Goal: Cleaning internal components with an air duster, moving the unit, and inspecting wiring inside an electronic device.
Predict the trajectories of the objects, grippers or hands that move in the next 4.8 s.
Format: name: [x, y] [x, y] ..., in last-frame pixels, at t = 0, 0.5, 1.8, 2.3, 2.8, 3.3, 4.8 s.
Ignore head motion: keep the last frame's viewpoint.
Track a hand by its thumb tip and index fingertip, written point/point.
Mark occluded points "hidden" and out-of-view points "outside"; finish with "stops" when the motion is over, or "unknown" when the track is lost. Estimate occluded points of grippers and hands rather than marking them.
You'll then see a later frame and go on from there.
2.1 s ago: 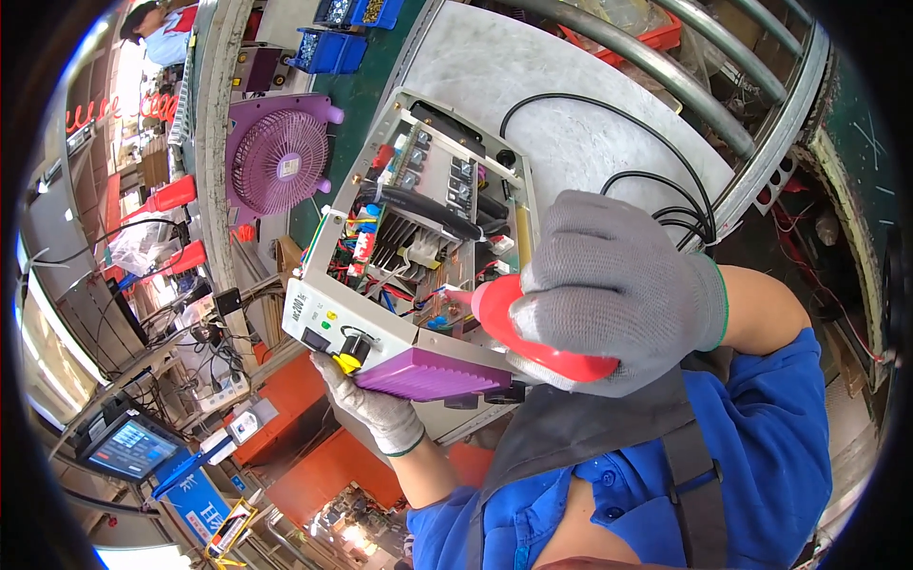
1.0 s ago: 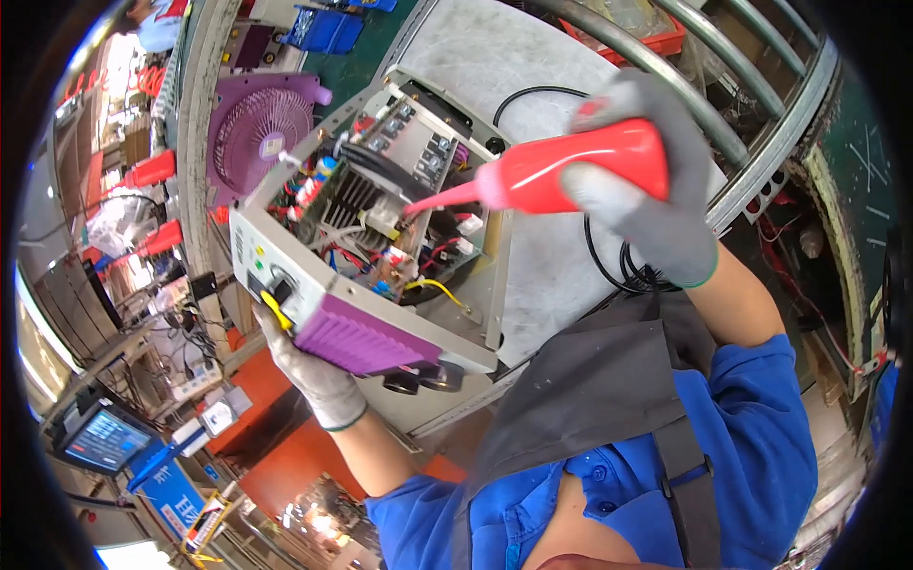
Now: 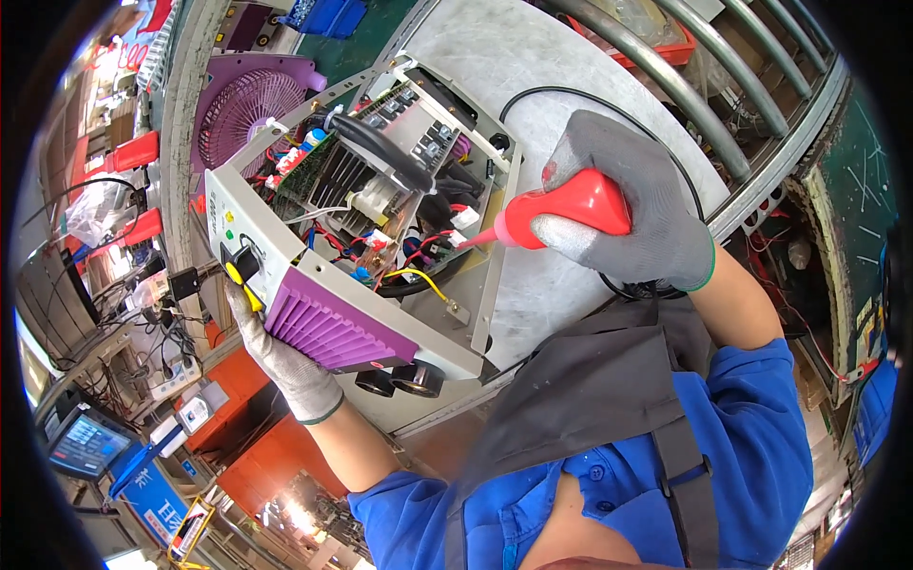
red squeeze bottle: [559, 209] [559, 181] [504, 236] [492, 241] [510, 240] [516, 240] [658, 316]
open welder unit with purple front: [364, 228] [360, 225] [360, 231] [360, 228] [362, 228] [363, 231] [477, 237]
left hand: [230, 295]/[252, 258] [228, 295]/[246, 260] [223, 289]/[249, 253] [225, 285]/[251, 245] [227, 287]/[250, 248] [226, 284]/[247, 248] [414, 343]/[420, 321]
right hand: [545, 235]/[561, 189] [541, 209]/[551, 163] [521, 261]/[501, 223] [506, 260]/[483, 226] [519, 261]/[503, 219] [520, 250]/[525, 220] [681, 304]/[645, 256]

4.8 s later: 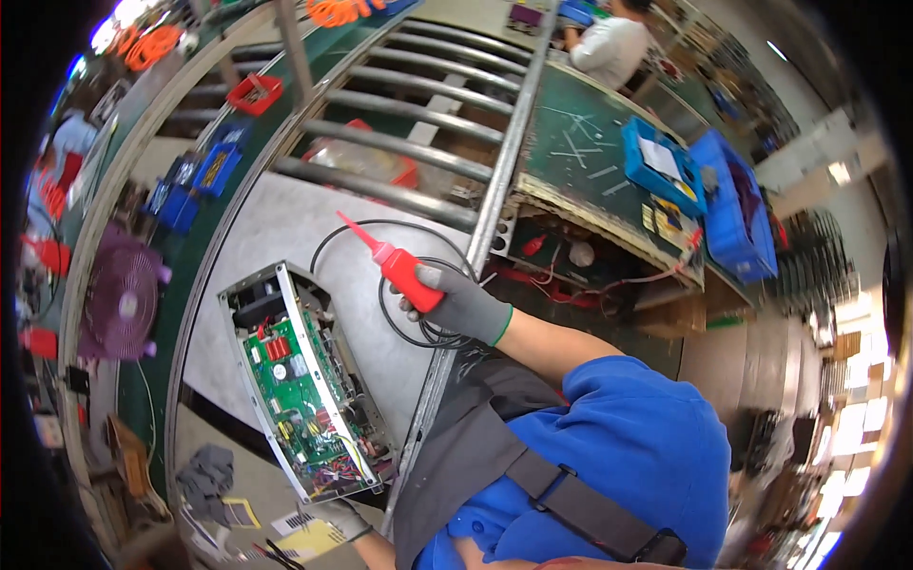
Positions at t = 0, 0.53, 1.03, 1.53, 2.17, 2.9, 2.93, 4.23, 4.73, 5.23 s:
red squeeze bottle: [405, 275] [277, 516] [238, 503] [218, 482] stops
open welder unit with purple front: [307, 385] [277, 427] [277, 427] [277, 427] [295, 405] outside outside outside outside outside
coiled black power cord: [421, 313] [421, 313] [421, 313] [450, 285] [396, 349] [265, 507] [276, 540] outside outside outside
left hand: [297, 493]/[294, 477] [315, 489]/[279, 487] [249, 492]/[250, 493] [313, 511]/[308, 507] [335, 478]/[325, 454] outside outside outside outside outside
right hand: [422, 269]/[394, 274] [321, 481]/[233, 479] [370, 344]/[349, 314] [477, 294]/[477, 260] [232, 253]/[230, 273] [313, 537]/[290, 524] outside/[298, 557] outside unknown

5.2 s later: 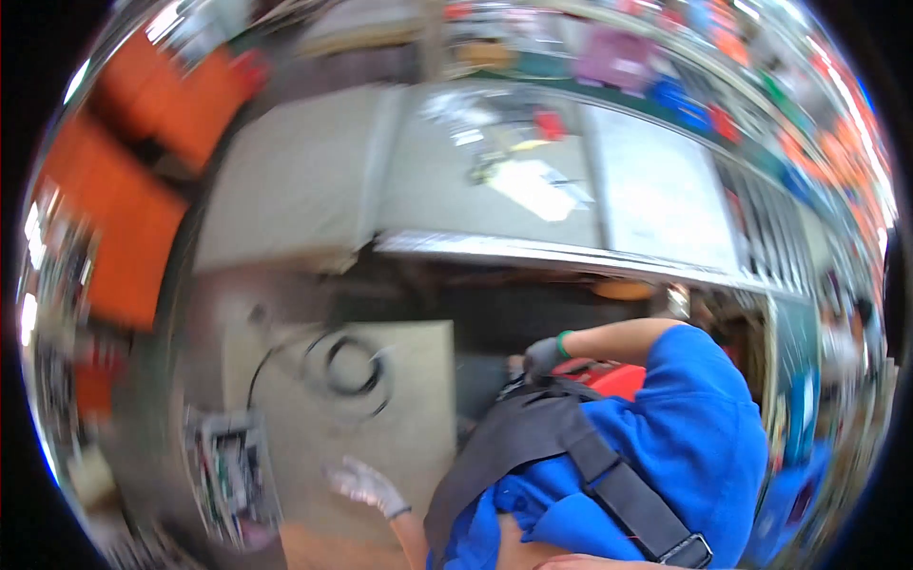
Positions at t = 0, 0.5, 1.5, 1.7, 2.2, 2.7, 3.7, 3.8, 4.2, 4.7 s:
light gray square board: [662, 192] [662, 192] [696, 180] [696, 167] [632, 148] [379, 143] [365, 394] [365, 394] hidden hidden
left hand: [343, 464]/[329, 464] [573, 247]/[568, 229] [612, 215]/[601, 234] [621, 201]/[613, 222] [508, 230]/[506, 264] [369, 332]/[387, 339] [538, 465]/[541, 462] [576, 461]/[578, 455] [630, 524]/[628, 521] [686, 429]/[686, 422]
right hand: [528, 384]/[529, 377] [649, 307]/[647, 312] [726, 276]/[731, 277] [737, 269]/[737, 266] [703, 224]/[692, 236] [522, 129]/[528, 135] [319, 238]/[302, 231] [322, 337]/[309, 330] [454, 547]/[443, 543] [531, 541]/[512, 536]

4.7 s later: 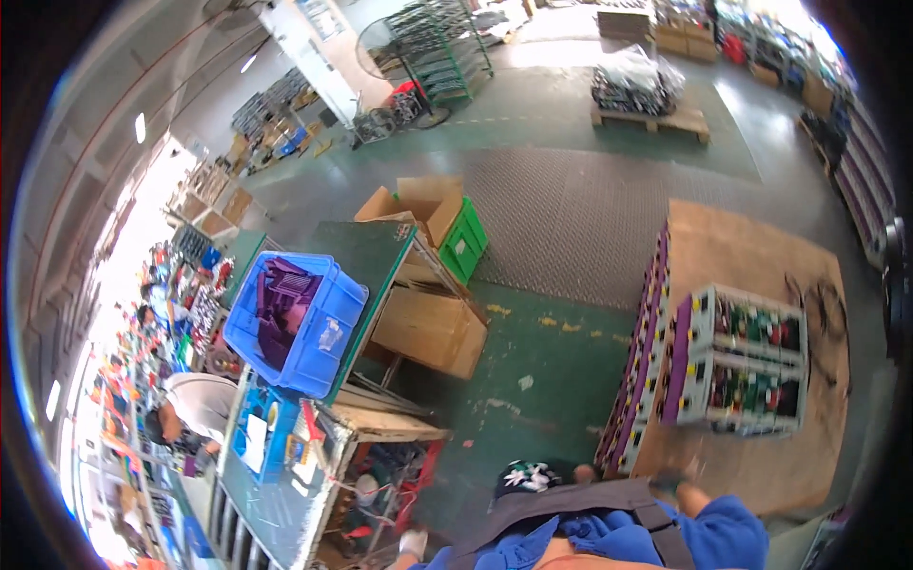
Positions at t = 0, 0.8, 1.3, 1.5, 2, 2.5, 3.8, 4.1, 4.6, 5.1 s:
left hand: [431, 522]/[428, 523] [468, 262]/[469, 259] [469, 235]/[467, 244] [471, 142]/[471, 149] [427, 154]/[426, 162] [390, 155]/[392, 158] [316, 136]/[317, 139] [317, 141]/[318, 144] [335, 132]/[337, 133] [347, 127]/[350, 128]
right hand: [647, 471]/[659, 465] [615, 325]/[624, 333] [552, 155]/[558, 159] [599, 171]/[604, 172] [507, 112]/[513, 115] [433, 100]/[438, 101] [382, 115]/[383, 115] [338, 112]/[341, 114] [349, 115]/[353, 112] [358, 115]/[360, 111]

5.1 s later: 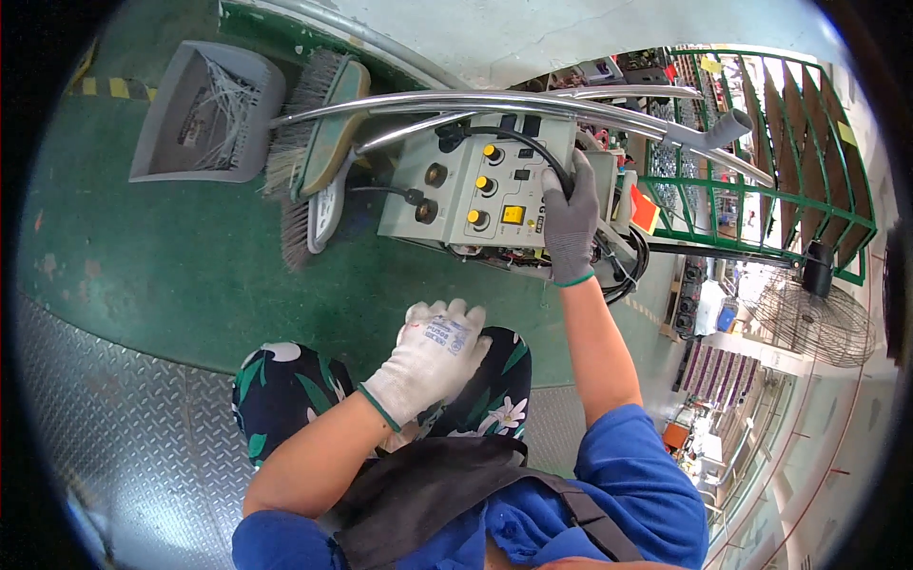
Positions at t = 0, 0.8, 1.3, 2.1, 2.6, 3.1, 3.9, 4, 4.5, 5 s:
zip-tied black cable with plug: [549, 157] [549, 157] [549, 157] [549, 157] [549, 157] [549, 157] [549, 157] [549, 157] [586, 296] [619, 319]
left hand: [482, 344]/[469, 318] [488, 361]/[478, 337] [497, 377]/[490, 351] [501, 382]/[494, 357] [500, 381]/[494, 356] [498, 381]/[490, 358] [385, 295]/[394, 273] [371, 284]/[390, 252] [490, 156]/[478, 139] [416, 253]/[423, 197]
right hand: [547, 177]/[575, 151] [557, 176]/[576, 152] [559, 175]/[577, 152] [559, 176]/[578, 152] [560, 175]/[579, 151] [558, 178]/[575, 154] [495, 227]/[509, 230] [481, 251]/[495, 247] [526, 244]/[537, 226] [433, 339]/[431, 325]

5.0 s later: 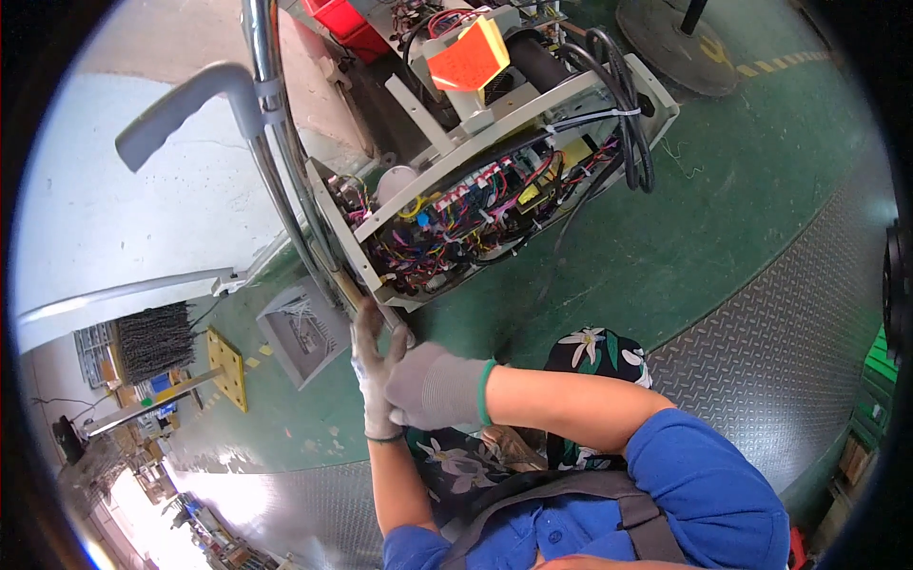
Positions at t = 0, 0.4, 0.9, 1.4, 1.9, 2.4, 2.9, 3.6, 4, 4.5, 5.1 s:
left hand: [407, 333]/[370, 301] [367, 271]/[304, 229] [360, 197]/[373, 198] [344, 204]/[366, 206] [347, 206]/[358, 197] [339, 214]/[340, 187] [342, 209]/[339, 183] [331, 207]/[331, 183] [320, 211]/[317, 185] [329, 210]/[342, 188] [339, 211]/[364, 212]
right hand: [398, 419]/[416, 398] [366, 374]/[374, 355] [337, 394]/[351, 383] [332, 412]/[344, 396] [329, 406]/[344, 392] [324, 406]/[339, 392] [422, 287]/[439, 276] [482, 287]/[462, 272] [459, 336]/[430, 290] [462, 313]/[417, 292] [462, 303]/[424, 289]

